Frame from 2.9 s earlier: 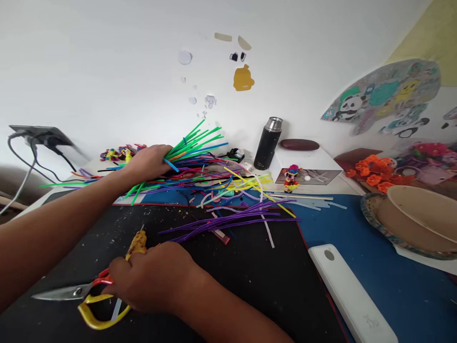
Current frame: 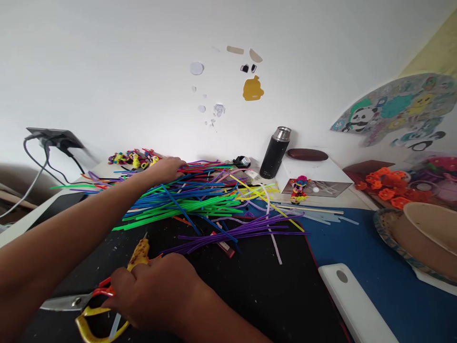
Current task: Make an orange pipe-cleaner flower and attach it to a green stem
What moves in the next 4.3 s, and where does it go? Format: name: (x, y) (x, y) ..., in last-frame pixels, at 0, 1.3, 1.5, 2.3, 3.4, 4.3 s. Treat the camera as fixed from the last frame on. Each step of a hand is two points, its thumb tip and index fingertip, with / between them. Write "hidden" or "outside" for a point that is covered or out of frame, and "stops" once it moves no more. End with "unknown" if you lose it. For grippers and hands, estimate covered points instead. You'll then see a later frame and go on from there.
bunch of red pipe cleaners: (194, 168) (195, 166) (195, 167) (187, 146) (166, 162) (192, 161)
left hand: (184, 173)/(187, 169) (193, 165)/(194, 165) (195, 170)/(197, 167) (190, 152)/(190, 155) (173, 167)/(167, 164) (194, 165)/(191, 163)

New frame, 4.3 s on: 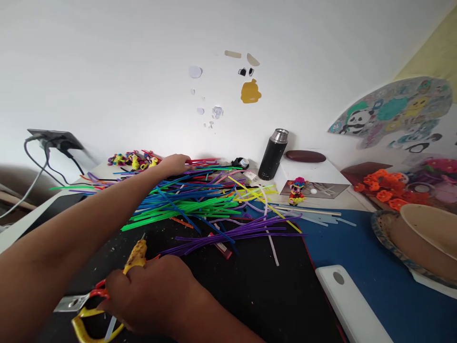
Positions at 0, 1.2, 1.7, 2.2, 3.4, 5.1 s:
bunch of red pipe cleaners: (190, 162) (185, 157) (189, 165) (161, 124) (183, 176) (225, 180)
left hand: (192, 166)/(189, 164) (189, 162)/(186, 163) (191, 170)/(189, 170) (166, 128)/(168, 133) (181, 179)/(183, 174) (226, 184)/(228, 183)

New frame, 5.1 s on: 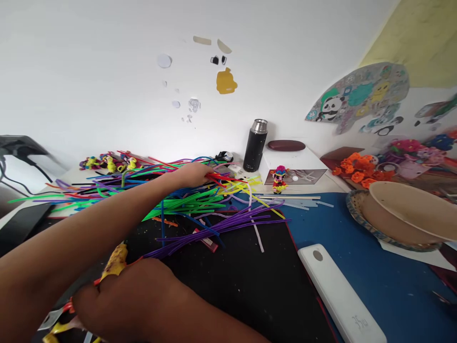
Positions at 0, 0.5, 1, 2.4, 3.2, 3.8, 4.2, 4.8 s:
bunch of red pipe cleaners: (211, 175) (213, 176) (214, 175) (154, 95) (198, 146) (188, 147) (151, 163) (157, 178)
left hand: (211, 179)/(214, 178) (211, 178)/(210, 177) (214, 178)/(216, 171) (163, 84)/(165, 87) (197, 152)/(197, 155) (188, 152)/(192, 153) (155, 169)/(157, 170) (157, 184)/(159, 184)
right hand: (75, 316)/(101, 304) (80, 309)/(101, 302) (79, 306)/(100, 294) (69, 318)/(103, 291) (73, 317)/(100, 294) (85, 305)/(100, 295) (73, 320)/(103, 293) (72, 319)/(103, 295)

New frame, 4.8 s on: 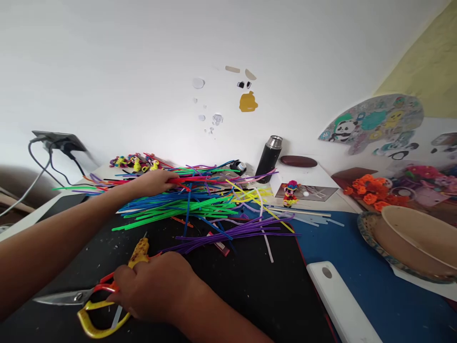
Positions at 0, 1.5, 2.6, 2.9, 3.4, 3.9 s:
bunch of red pipe cleaners: (177, 180) (195, 185) stops
orange pipe-cleaner flower piece: (113, 287) (176, 213) (173, 206) (171, 209) (168, 207) (168, 204)
left hand: (177, 186)/(178, 186) (165, 205)/(186, 205) (174, 210)/(174, 208) (172, 211)/(173, 211) (169, 206)/(173, 206) (167, 205)/(172, 205)
right hand: (105, 297)/(129, 280) (173, 203)/(177, 210) (177, 204)/(177, 208) (175, 205)/(177, 210) (172, 204)/(176, 212) (171, 205)/(175, 210)

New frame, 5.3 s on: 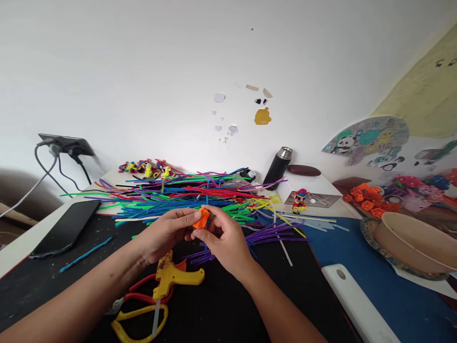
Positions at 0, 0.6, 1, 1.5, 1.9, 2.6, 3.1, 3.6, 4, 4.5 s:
orange pipe-cleaner flower piece: (201, 219) (202, 214) (203, 220) (205, 214) (204, 213) (199, 212) (204, 215) (201, 216) (192, 201) (177, 187)
left hand: (207, 214)/(204, 225) (203, 213)/(205, 218) (203, 211)/(202, 218) (208, 221)/(204, 213) (205, 216)/(204, 211) (200, 206)/(204, 211) (205, 214)/(207, 218) (204, 214)/(205, 219) (194, 199)/(193, 202) (177, 184)/(177, 186)
right hand: (193, 229)/(198, 208) (198, 223)/(202, 202) (204, 216)/(201, 212) (208, 211)/(208, 214) (213, 208)/(210, 217) (199, 222)/(205, 204) (201, 222)/(203, 208) (199, 224)/(201, 209) (197, 225)/(203, 203) (164, 299)/(182, 271)

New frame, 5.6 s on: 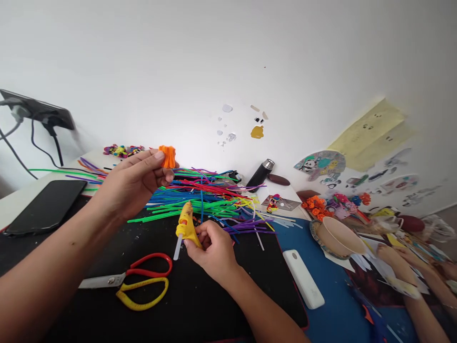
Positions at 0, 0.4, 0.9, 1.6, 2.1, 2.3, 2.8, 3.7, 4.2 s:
orange pipe-cleaner flower piece: (167, 157) (163, 156) (87, 116) (41, 97) (140, 142) (158, 152) (162, 156) (171, 162) (183, 178)
yellow hot glue gun: (187, 226) (197, 235) (137, 239) (102, 241) (113, 247) stops
red and yellow handled scissors: (118, 280) (118, 280) (118, 280) (118, 280) (118, 280) (119, 282) (128, 278) (172, 305) (195, 216)
left hand: (169, 154)/(171, 159) (163, 153)/(166, 158) (82, 110)/(101, 116) (27, 87)/(53, 93) (140, 137)/(146, 145) (157, 148)/(163, 155) (162, 152)/(166, 157) (172, 159)/(177, 167) (187, 174)/(183, 176)
right hand: (186, 242)/(194, 239) (198, 251)/(203, 248) (135, 258)/(148, 244) (90, 259)/(112, 243) (149, 282)/(156, 262) (138, 302)/(150, 275) (147, 299)/(151, 282) outside/(193, 332) (190, 249)/(197, 232)

